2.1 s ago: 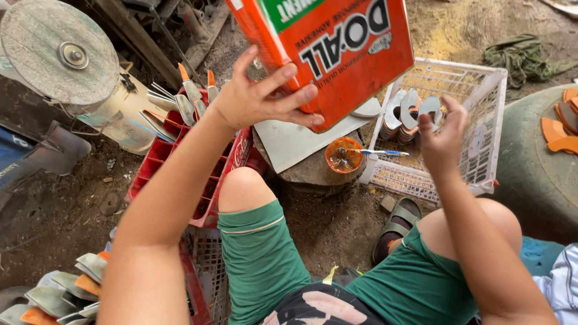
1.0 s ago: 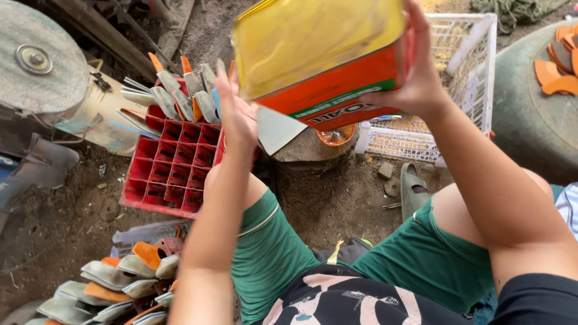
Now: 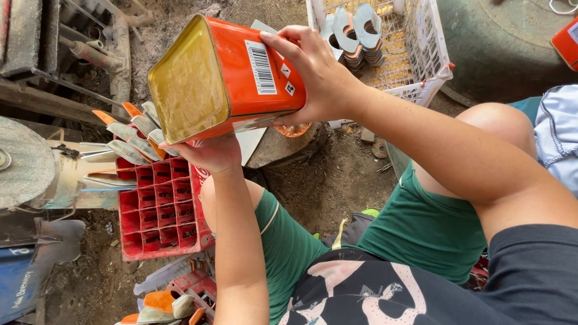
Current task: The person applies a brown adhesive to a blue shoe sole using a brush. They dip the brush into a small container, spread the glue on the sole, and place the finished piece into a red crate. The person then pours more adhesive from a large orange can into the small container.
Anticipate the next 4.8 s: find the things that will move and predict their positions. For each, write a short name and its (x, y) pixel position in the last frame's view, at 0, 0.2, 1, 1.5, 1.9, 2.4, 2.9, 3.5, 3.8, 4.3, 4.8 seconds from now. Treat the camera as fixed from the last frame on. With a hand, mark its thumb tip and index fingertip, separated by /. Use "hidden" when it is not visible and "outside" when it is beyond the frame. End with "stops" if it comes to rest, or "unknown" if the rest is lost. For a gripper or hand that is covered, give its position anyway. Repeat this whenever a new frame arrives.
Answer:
orange contact cement can: (226, 79) (226, 79) (238, 71) (230, 73) (231, 74) (237, 69) (243, 69) (246, 71) (245, 69) (238, 72) (265, 59)
left hand: (162, 142)/(173, 97) (161, 143)/(171, 97) (155, 137)/(173, 85) (137, 100)/(173, 51) (156, 89)/(188, 45) (172, 93)/(198, 56) (197, 84)/(215, 60) (208, 87)/(223, 66) (203, 88)/(220, 64) (123, 107)/(136, 66) (144, 110)/(155, 86)
right hand: (279, 123)/(268, 34) (279, 125)/(268, 35) (268, 124)/(267, 28) (275, 118)/(272, 29) (272, 120)/(265, 32) (274, 123)/(272, 39) (278, 116)/(276, 30) (282, 118)/(276, 35) (280, 118)/(275, 34) (283, 109)/(276, 25) (297, 98)/(309, 17)

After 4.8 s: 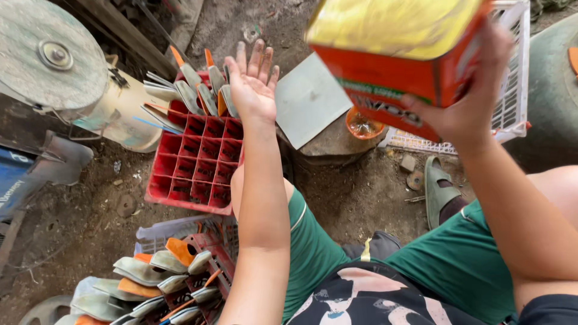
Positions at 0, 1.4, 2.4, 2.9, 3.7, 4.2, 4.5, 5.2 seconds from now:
orange contact cement can: (397, 59) (395, 70) (374, 76) (337, 79) (326, 81) (322, 82) (329, 77) (360, 80)
left hand: (226, 63)/(242, 44) (259, 69)/(262, 57) (257, 69)/(266, 55) (248, 77)/(258, 62) (241, 75)/(258, 62) (239, 75)/(255, 63) (251, 77)/(262, 67) (240, 87)/(262, 60)
right hand: (402, 106)/(476, 36) (383, 121)/(469, 72) (374, 146)/(426, 88) (338, 133)/(351, 79) (334, 139)/(335, 88) (329, 141)/(329, 91) (334, 137)/(340, 88) (360, 135)/(423, 80)

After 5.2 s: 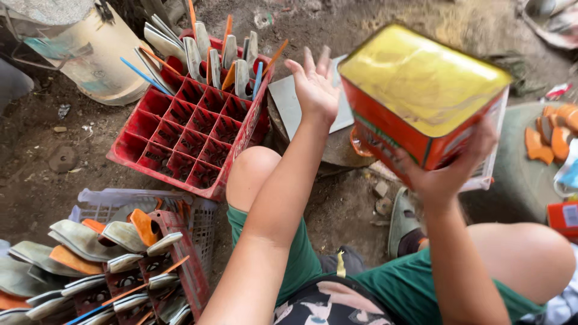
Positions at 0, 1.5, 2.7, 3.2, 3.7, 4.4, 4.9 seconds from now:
orange contact cement can: (420, 99) (485, 91) (444, 82) (387, 59) (346, 44) (319, 47) (330, 35)
left hand: (280, 65)/(304, 46) (297, 51)/(331, 15) (369, 81)/(370, 27) (329, 54)/(353, 38) (307, 47)/(335, 25) (342, 43)/(384, 30) (343, 41)/(378, 24)
right hand: (397, 151)/(486, 118) (431, 159)/(540, 134) (484, 72)/(539, 33) (528, 53)/(520, 49) (434, 113)/(436, 101) (430, 121)/(432, 110) (428, 124)/(430, 111)

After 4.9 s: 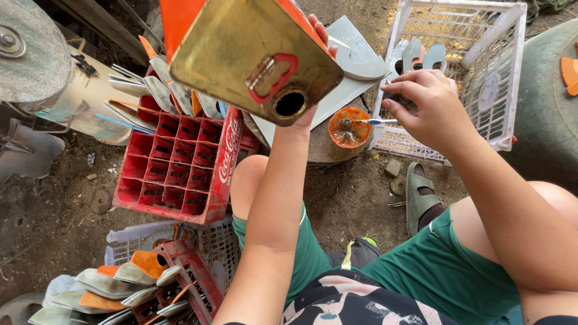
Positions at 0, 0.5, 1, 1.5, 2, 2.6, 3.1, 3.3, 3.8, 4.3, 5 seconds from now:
orange contact cement can: (248, 50) (252, 40) (244, 43) (240, 48) (252, 52) (267, 93) (272, 93) (276, 89) (273, 90) (269, 90) (255, 62)
blue and white toothbrush: (373, 121) (373, 121) (379, 119) (378, 122) (371, 121) (366, 127) (365, 129) (362, 128) (369, 103) (390, 89) (342, 121)
left hand: (264, 50)/(295, 20) (263, 52)/(301, 20) (257, 53)/(300, 21) (260, 56)/(301, 25) (259, 67)/(293, 40) (260, 122)/(281, 99) (262, 126)/(282, 99) (265, 124)/(288, 100) (265, 124)/(288, 101) (259, 124)/(281, 99) (251, 105)/(271, 75)
right hand: (387, 106)/(386, 91) (387, 108)/(387, 94) (393, 129)/(400, 112) (391, 133)/(405, 129) (391, 125)/(389, 122) (372, 134)/(374, 130) (371, 136)/(369, 141) (369, 136)/(366, 142) (378, 117)/(370, 119) (393, 103)/(384, 107) (367, 137)/(364, 125)

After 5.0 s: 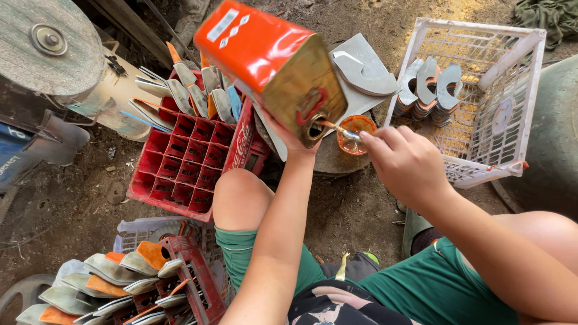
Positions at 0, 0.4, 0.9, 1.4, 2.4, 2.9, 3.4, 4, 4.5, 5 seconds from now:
orange contact cement can: (271, 70) (291, 30) (309, 26) (322, 20) (304, 14) (320, 18) (324, 20) (295, 18) (276, 22) (288, 26)
blue and white toothbrush: (343, 132) (343, 93) (348, 83) (353, 93) (345, 93) (355, 97) (349, 102) (360, 87) (375, 81) (369, 78)
left hand: (263, 110)/(285, 84) (256, 55)/(284, 33) (273, 54)/(300, 32) (279, 54)/(305, 33) (266, 49)/(288, 30) (282, 57)/(303, 42) (282, 54)/(306, 40) (260, 53)/(281, 33) (250, 58)/(271, 36) (260, 60)/(281, 39)
right hand: (369, 150)/(366, 137) (365, 112)/(365, 102) (355, 95)/(360, 92) (357, 104)/(352, 88) (359, 103)/(353, 92) (349, 99)/(354, 95) (352, 100)/(350, 100) (383, 92)/(386, 85) (424, 81)/(422, 78) (406, 83)/(406, 79)

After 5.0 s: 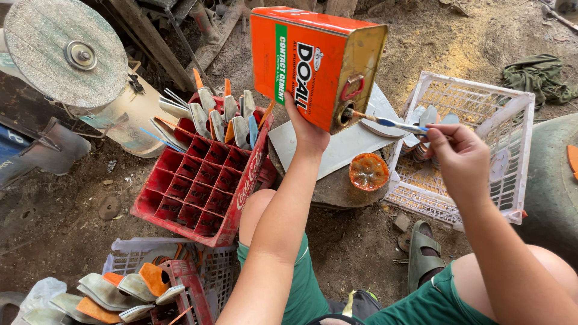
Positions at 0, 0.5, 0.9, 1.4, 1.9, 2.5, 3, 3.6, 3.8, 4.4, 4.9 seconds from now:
orange contact cement can: (316, 68) (343, 69) (330, 70) (310, 68) (290, 67) (276, 65) (260, 74) (276, 70) (294, 65) (287, 68) (309, 61)
blue and white toothbrush: (393, 124) (374, 133) (376, 140) (374, 131) (380, 132) (402, 129) (459, 117) (418, 125) (405, 116) (392, 122) (345, 117)
left hand: (286, 95)/(307, 78) (308, 96)/(325, 86) (300, 95)/(311, 85) (282, 96)/(297, 81) (265, 95)/(282, 77) (254, 96)/(280, 71) (268, 90)/(290, 71) (276, 90)/(305, 72) (272, 96)/(306, 74) (265, 100)/(299, 75) (276, 95)/(303, 75)
right hand: (430, 133)/(428, 129) (388, 145)/(379, 134) (393, 146)/(390, 141) (400, 138)/(398, 139) (425, 139)/(420, 141) (465, 130)/(459, 134) (516, 123)/(505, 132) (488, 124)/(478, 132) (468, 123)/(462, 127) (425, 134)/(431, 131) (343, 120)/(349, 113)

